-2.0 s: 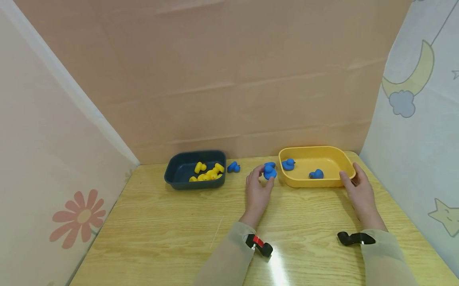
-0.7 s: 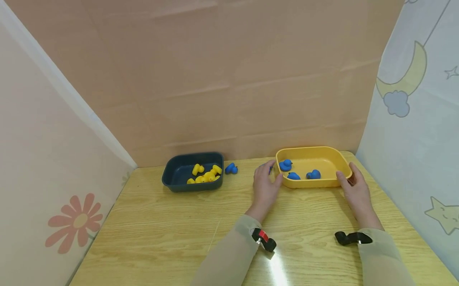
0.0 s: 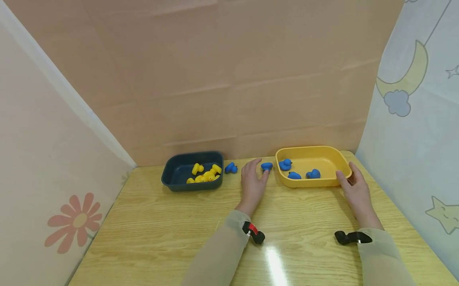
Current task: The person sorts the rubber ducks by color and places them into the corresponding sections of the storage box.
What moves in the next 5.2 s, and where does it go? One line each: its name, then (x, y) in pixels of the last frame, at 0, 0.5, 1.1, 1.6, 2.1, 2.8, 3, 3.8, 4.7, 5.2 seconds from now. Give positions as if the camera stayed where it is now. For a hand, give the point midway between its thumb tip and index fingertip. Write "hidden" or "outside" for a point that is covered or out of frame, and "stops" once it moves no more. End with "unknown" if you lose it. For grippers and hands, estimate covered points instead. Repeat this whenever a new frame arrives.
blue rubber duck: (267, 167) (267, 167) (267, 167) (268, 168) (268, 169) (268, 171) (268, 171) (265, 170) (269, 165) (278, 164)
yellow plastic tray: (313, 167) (313, 167) (313, 167) (313, 167) (313, 167) (313, 167) (313, 167) hidden (310, 168) (303, 170)
left hand: (269, 166) (268, 166) (271, 167) (273, 168) (274, 170) (274, 172) (273, 173) (270, 172) (274, 167) (284, 167)

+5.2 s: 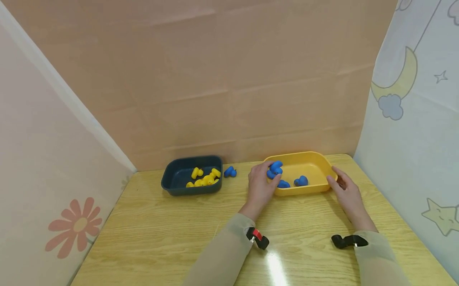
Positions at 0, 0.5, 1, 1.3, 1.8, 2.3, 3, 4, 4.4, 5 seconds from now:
blue rubber duck: (276, 167) (280, 174) (290, 175) stops
blue rubber duck: (230, 172) (230, 172) (230, 172) (230, 172) (230, 172) (225, 172) (237, 169) (246, 170) stops
left hand: (282, 170) (287, 171) (269, 170) (258, 171) (251, 171) (251, 171) (259, 172) (250, 168) (248, 168) (250, 171)

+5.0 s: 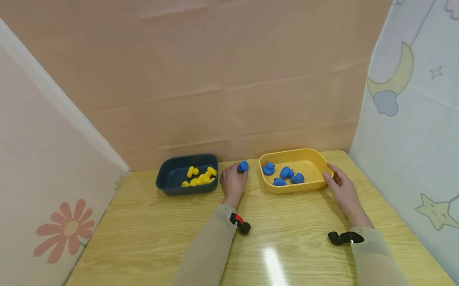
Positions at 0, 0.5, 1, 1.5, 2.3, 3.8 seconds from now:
blue rubber duck: (243, 167) (245, 168) (245, 170) (246, 171) (248, 166) (268, 170)
left hand: (247, 169) (248, 172) (248, 172) (248, 173) (251, 168) (274, 169)

